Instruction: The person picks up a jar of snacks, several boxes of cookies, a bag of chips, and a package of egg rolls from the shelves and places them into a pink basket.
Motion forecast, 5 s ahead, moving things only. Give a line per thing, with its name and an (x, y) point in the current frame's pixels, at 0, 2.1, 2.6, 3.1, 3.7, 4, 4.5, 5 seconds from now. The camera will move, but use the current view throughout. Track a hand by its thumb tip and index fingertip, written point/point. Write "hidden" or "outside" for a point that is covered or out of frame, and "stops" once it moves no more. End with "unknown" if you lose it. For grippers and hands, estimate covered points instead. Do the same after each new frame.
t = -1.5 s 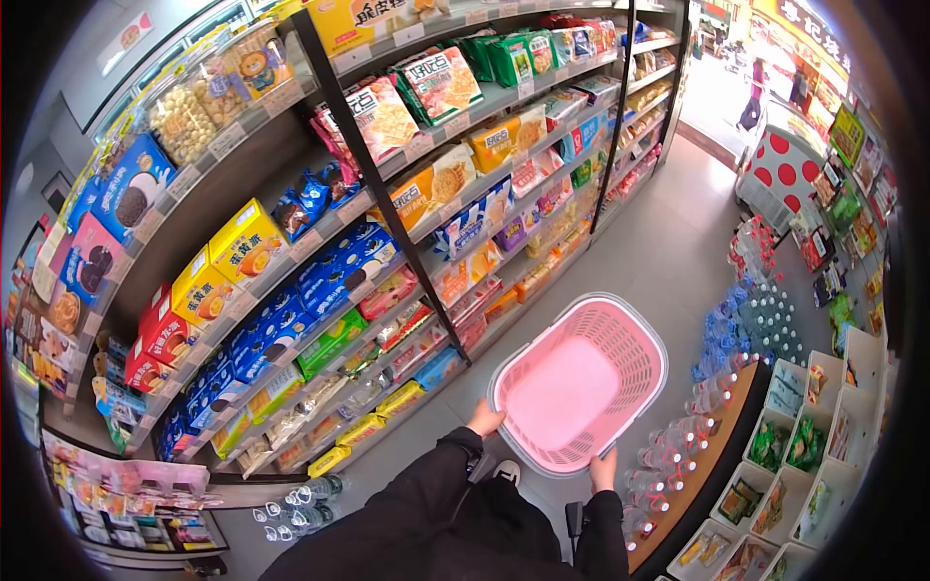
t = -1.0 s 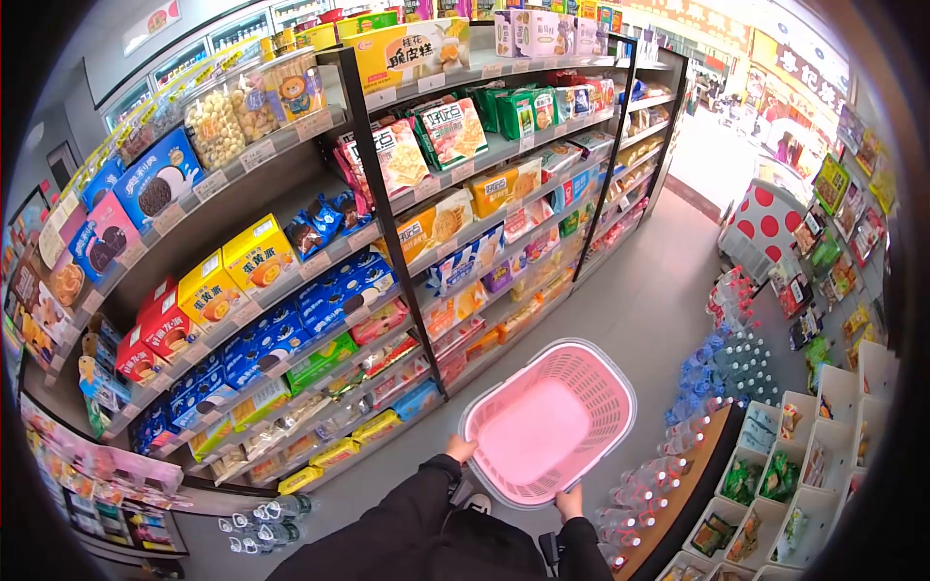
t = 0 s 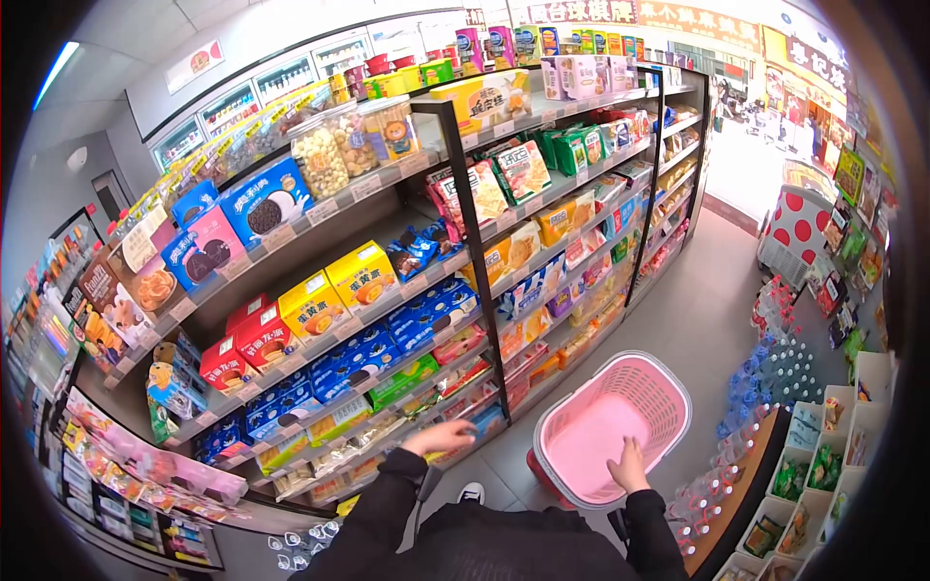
biscuit jar with purple label: (391, 131) (539, 228) (642, 386) (617, 403) (619, 411) (614, 405) stops
left hand: (475, 440)/(476, 431) (540, 250)/(517, 197) (629, 404)/(636, 365) (586, 421)/(589, 405) (572, 434)/(579, 432) (549, 424)/(544, 407) (544, 413)/(540, 408) (528, 413)/(525, 399)
right hand: (609, 463)/(627, 436) (506, 214)/(538, 146) (639, 388)/(662, 355) (613, 407)/(634, 385) (616, 420)/(635, 399) (648, 451)/(678, 438) (637, 462)/(656, 453) (635, 457)/(658, 451)

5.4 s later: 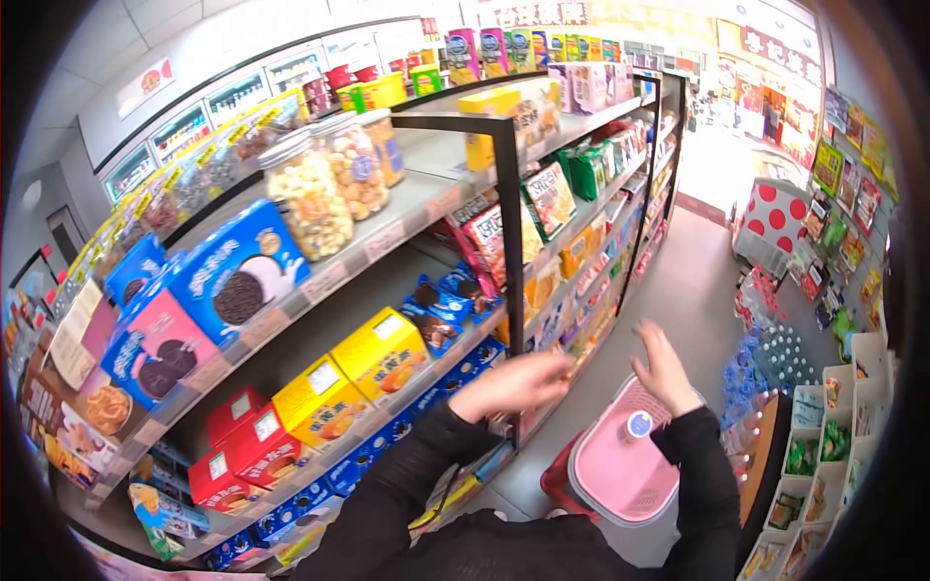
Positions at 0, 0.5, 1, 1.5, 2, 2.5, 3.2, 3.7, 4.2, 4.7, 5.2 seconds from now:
clear cookie jar with light blue lid: (353, 168) (364, 155) (361, 154) (427, 121) (657, 296) (665, 438) (649, 444) (657, 440) stops
clear jar of small yellow puffs: (308, 199) (308, 199) (308, 199) (308, 199) (308, 199) (308, 199) (308, 199) (308, 199) (308, 199) (311, 199) (414, 138)
left hand: (566, 390)/(575, 367) (365, 197)/(341, 154) (362, 215)/(340, 168) (442, 200)/(362, 154) (674, 357)/(664, 284) (663, 454)/(675, 413) (601, 462)/(600, 449) (600, 438)/(603, 429) (399, 272)/(380, 225) (339, 258)/(310, 207) (410, 249)/(339, 189)
right hand: (636, 359)/(640, 326) (359, 128)/(368, 91) (314, 138)/(345, 118) (381, 59)/(424, 23) (688, 266)/(717, 235) (692, 437)/(696, 407) (652, 438)/(663, 425) (651, 435)/(651, 423) (505, 235)/(487, 201) (263, 180)/(296, 132) (374, 70)/(407, 36)

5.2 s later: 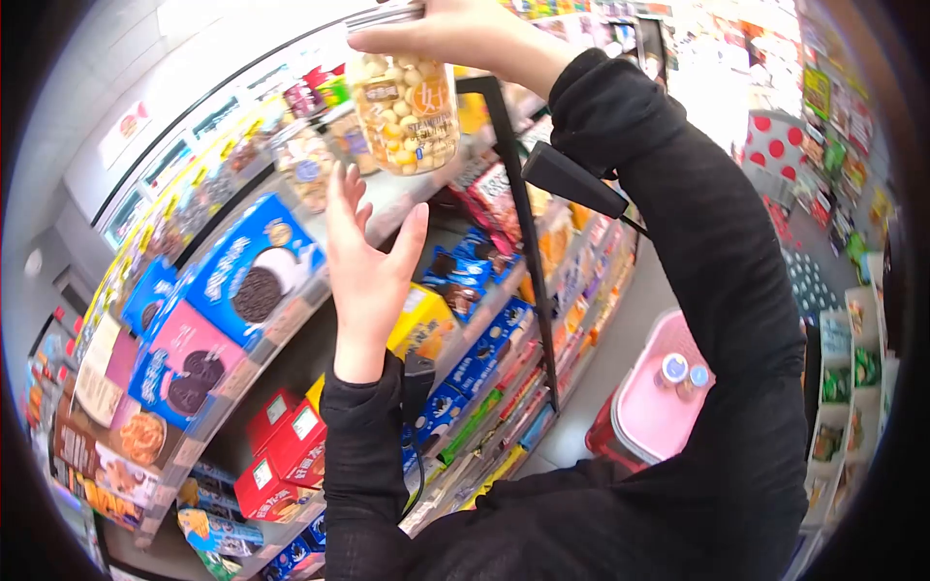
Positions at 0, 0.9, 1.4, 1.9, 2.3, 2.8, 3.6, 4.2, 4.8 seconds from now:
clear jar of small yellow puffs: (404, 99) (690, 389) (653, 387) stops
blue Oreo box: (256, 275) (256, 275) (256, 275) (256, 275) (256, 275) (256, 275) (251, 268) (396, 255) (679, 386)
left hand: (419, 210)/(338, 166) (688, 406)/(692, 364) (639, 426)/(649, 416) (640, 424)/(646, 414) (640, 427)/(643, 413) (588, 415)/(593, 396) (254, 376)/(226, 332) (410, 318)/(326, 252) (663, 397)/(670, 362)
right hand: (353, 39)/(378, 9) (711, 389)/(710, 361) (658, 384)/(657, 377) (654, 372)/(652, 362) (675, 385)/(670, 374) (606, 384)/(598, 373) (235, 283)/(207, 228) (465, 264)/(423, 212) (699, 396)/(698, 371)

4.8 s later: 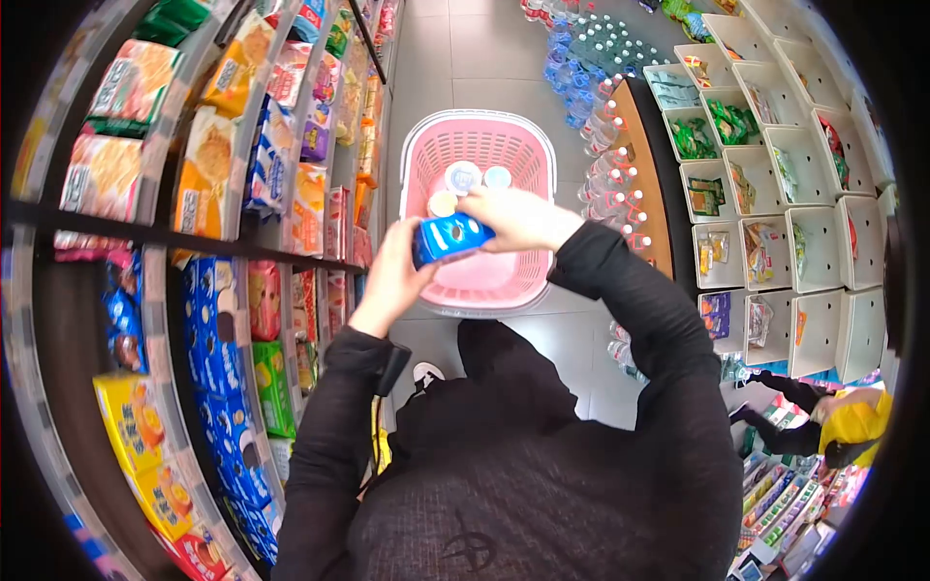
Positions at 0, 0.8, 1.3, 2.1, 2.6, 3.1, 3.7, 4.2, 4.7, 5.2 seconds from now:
blue Oreo box: (453, 237) (479, 219) (489, 217) stops
blue and pink Oreo box: hidden hidden hidden hidden hidden (199, 464) (476, 254) (479, 237) (497, 233) (497, 233)
left hand: (434, 265)/(418, 218) (427, 302)/(416, 277) (227, 436)/(203, 411) unknown
right hand: (487, 245)/(465, 213) (490, 214)/(490, 211) (311, 250)/(309, 241) unknown

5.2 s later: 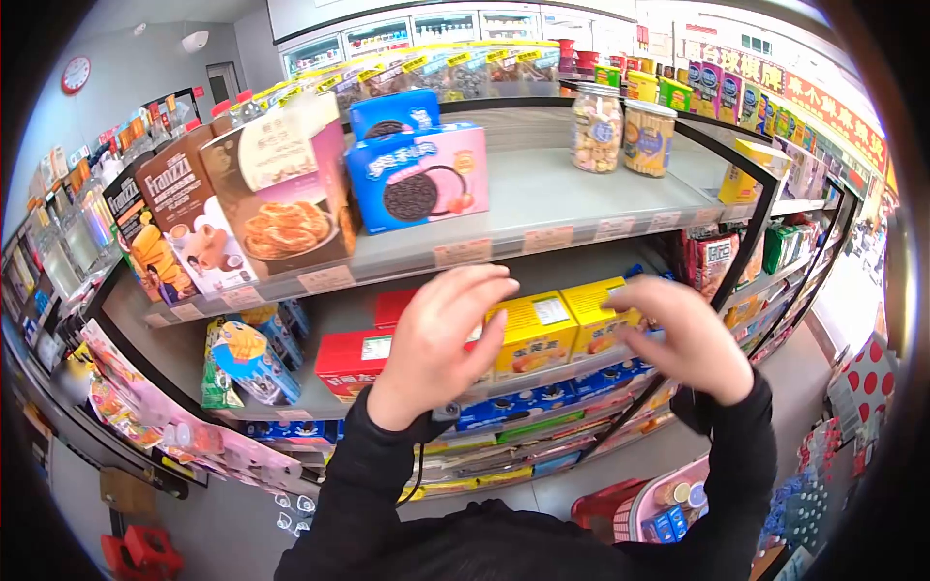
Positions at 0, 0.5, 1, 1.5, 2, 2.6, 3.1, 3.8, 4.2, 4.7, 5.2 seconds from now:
brown and cream abalone pastry box: (283, 195) (283, 195) (261, 197) (381, 239) (684, 446) (677, 511) (655, 505) (646, 512) (657, 509) stops
left hand: (499, 318)/(509, 284) (292, 278)/(278, 235) (259, 272)/(205, 239) (350, 295)/(308, 250) (642, 452)/(666, 421) (659, 512)/(679, 492) (642, 513)/(650, 499) (638, 516)/(645, 504) (623, 512)/(631, 499) (501, 430)/(518, 411) (219, 303)/(208, 271)
right hand: (626, 333)/(617, 303) (281, 134)/(294, 75) (246, 184)/(244, 113) (471, 245)/(474, 153) (728, 484)/(761, 431) (695, 518)/(699, 500) (675, 497)/(672, 488) (664, 500)/(663, 492) (683, 504)/(685, 487) (590, 424)/(583, 398) (211, 192)/(190, 157)

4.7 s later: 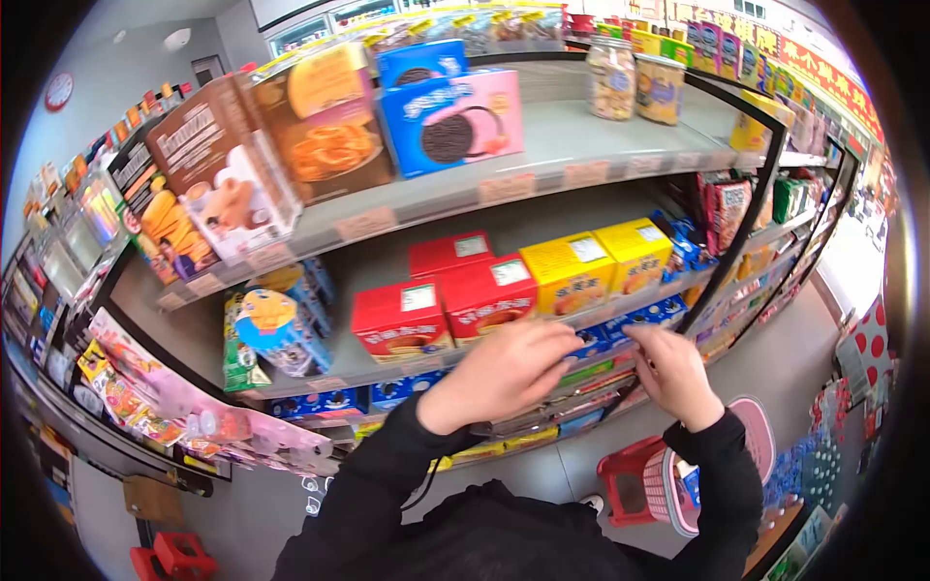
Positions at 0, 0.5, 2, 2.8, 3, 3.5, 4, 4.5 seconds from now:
brown Franzzi butter coconut box: (222, 174) (222, 174) (718, 436) (729, 465) (733, 441) (722, 438) (694, 448) (711, 443)
left hand: (561, 365)/(577, 343) (250, 257)/(237, 221) (676, 443)/(695, 413) (710, 468)/(719, 452) (707, 457)/(717, 437) (690, 463)/(699, 443) (685, 464)/(691, 447) (646, 452)/(651, 436)
right hand: (641, 356)/(633, 329) (244, 128)/(221, 93) (741, 460)/(765, 417) (752, 463)/(753, 452) (750, 447)/(750, 434) (722, 443)/(720, 438) (692, 449)/(691, 441) (724, 425)/(721, 419)

